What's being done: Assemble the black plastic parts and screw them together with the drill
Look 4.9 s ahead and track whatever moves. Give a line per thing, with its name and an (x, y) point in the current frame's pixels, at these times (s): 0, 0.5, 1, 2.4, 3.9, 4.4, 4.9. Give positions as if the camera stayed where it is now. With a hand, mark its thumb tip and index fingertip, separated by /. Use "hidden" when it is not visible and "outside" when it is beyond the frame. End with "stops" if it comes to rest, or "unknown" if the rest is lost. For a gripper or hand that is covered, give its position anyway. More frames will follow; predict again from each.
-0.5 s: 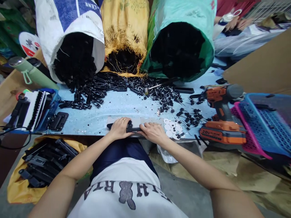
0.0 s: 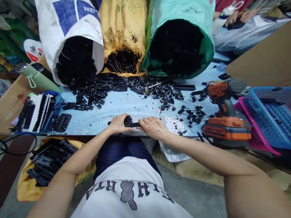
left hand: (133, 131)/(130, 118) (134, 129)/(130, 117) (150, 114)/(146, 105) (133, 125)/(129, 116) (135, 130)/(132, 120) stops
right hand: (137, 128)/(142, 124) (139, 126)/(142, 122) (141, 119)/(139, 120) (138, 122)/(141, 119) (144, 122)/(143, 121) (146, 120)/(144, 119) (143, 124)/(145, 121)

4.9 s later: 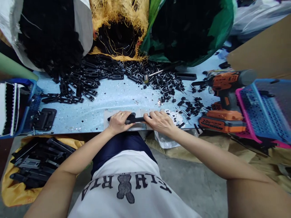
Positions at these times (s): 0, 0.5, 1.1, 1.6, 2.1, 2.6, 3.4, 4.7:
black plastic housing with hinged lever: (121, 118) (122, 118) (128, 115) (126, 114) (127, 114) (126, 114) (123, 118) (129, 116)
long black plastic arm: (140, 119) (143, 118) (148, 118) (148, 118) (148, 118) (148, 118) (148, 118) (145, 119)
left hand: (135, 124)/(132, 114) (137, 125)/(134, 113) (146, 90)/(148, 89) (114, 116)/(112, 115) (116, 114)/(113, 114) (116, 115)/(114, 114) (125, 123)/(122, 127) (131, 114)/(126, 116)
right hand: (144, 120)/(146, 116) (144, 120)/(147, 115) (162, 98)/(161, 96) (160, 95)/(157, 92) (143, 112)/(142, 112) (141, 113)/(139, 115) (118, 121)/(113, 115) (144, 121)/(150, 119)

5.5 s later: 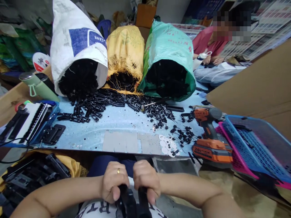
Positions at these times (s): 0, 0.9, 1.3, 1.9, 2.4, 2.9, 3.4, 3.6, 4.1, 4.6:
black plastic housing with hinged lever: (128, 200) (119, 111) stops
long black plastic arm: (144, 202) (119, 108) stops
black plastic housing: hidden hidden hidden hidden (157, 76) (150, 133) (130, 145) (130, 146) (121, 134) (125, 135)
short black slotted lever: hidden hidden hidden hidden hidden (123, 138) (122, 149) (123, 152) (115, 136) (119, 148)
left hand: (115, 206)/(130, 190) (106, 101)/(104, 97) (100, 96)/(100, 93) (116, 128)/(119, 127) (125, 138)/(126, 136) (124, 142)/(127, 136) (123, 153)/(127, 142) (123, 155)/(126, 143) (115, 138)/(116, 132) (124, 138)/(127, 133)
right hand: (151, 210)/(137, 192) (126, 90)/(128, 87) (141, 101)/(143, 105) (116, 97)/(115, 96) (170, 74)/(164, 65) (155, 119)/(144, 122) (128, 153)/(124, 137) (126, 155)/(124, 138) (121, 140)/(120, 129) (152, 104)/(151, 100)

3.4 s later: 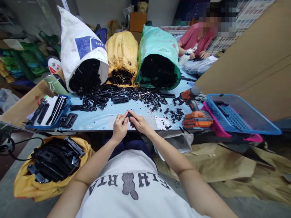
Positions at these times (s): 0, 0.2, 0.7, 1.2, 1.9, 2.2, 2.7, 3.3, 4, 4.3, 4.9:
black plastic housing: (131, 118) (131, 117) (124, 116) (127, 119) (126, 120) (123, 121) (122, 122) (130, 121) (127, 121) stops
short black slotted lever: (126, 118) (126, 118) (119, 116) (123, 128) hidden hidden hidden (130, 124) (121, 126) stops
left hand: (127, 118)/(129, 112) (127, 118)/(129, 112) (120, 116)/(120, 112) (126, 119)/(129, 116) (126, 121)/(127, 117) (131, 120)/(132, 117) (133, 126)/(130, 119) (145, 103)/(147, 105) (118, 115)/(116, 115) (118, 116)/(119, 116) (118, 119)/(121, 117)
right hand: (130, 118)/(126, 110) (129, 118)/(126, 109) (124, 117)/(123, 111) (147, 93)/(147, 90) (140, 93)/(138, 92) (138, 126)/(140, 124) (136, 122)/(139, 121) (152, 110)/(152, 109) (144, 105)/(143, 106) (135, 115)/(136, 116) (136, 117)/(135, 118)

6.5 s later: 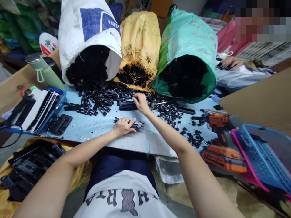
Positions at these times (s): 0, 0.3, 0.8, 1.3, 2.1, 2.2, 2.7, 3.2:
black plastic housing: (130, 125) (127, 113) stops
long black plastic arm: (131, 122) (127, 109) stops
black plastic housing: hidden hidden (133, 83) (149, 130) (145, 141) (147, 140) (145, 140) (145, 137)
short black slotted lever: hidden hidden hidden (121, 132) (133, 134) (132, 134) (137, 133) (139, 136)
left hand: (137, 131)/(136, 119) (136, 117)/(133, 105) (99, 103)/(96, 102) (119, 135)/(119, 129) (137, 137)/(137, 130) (137, 136)/(135, 133) (138, 136)/(140, 128) (139, 134)/(142, 126)
right hand: (134, 99)/(133, 97) (126, 81)/(128, 80) (137, 89)/(139, 85) (162, 129)/(159, 123) (145, 131)/(139, 122) (146, 131)/(141, 122) (147, 131)/(140, 123) (143, 137)/(142, 125)

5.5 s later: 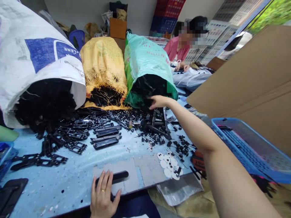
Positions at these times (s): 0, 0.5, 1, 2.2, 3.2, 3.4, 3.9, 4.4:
black plastic housing: (113, 178) (112, 177) (112, 175) (111, 194) (110, 200) (110, 200) (118, 191) (118, 191)
long black plastic arm: hidden hidden hidden (132, 189) (129, 190) (129, 190) (142, 179) (145, 181)

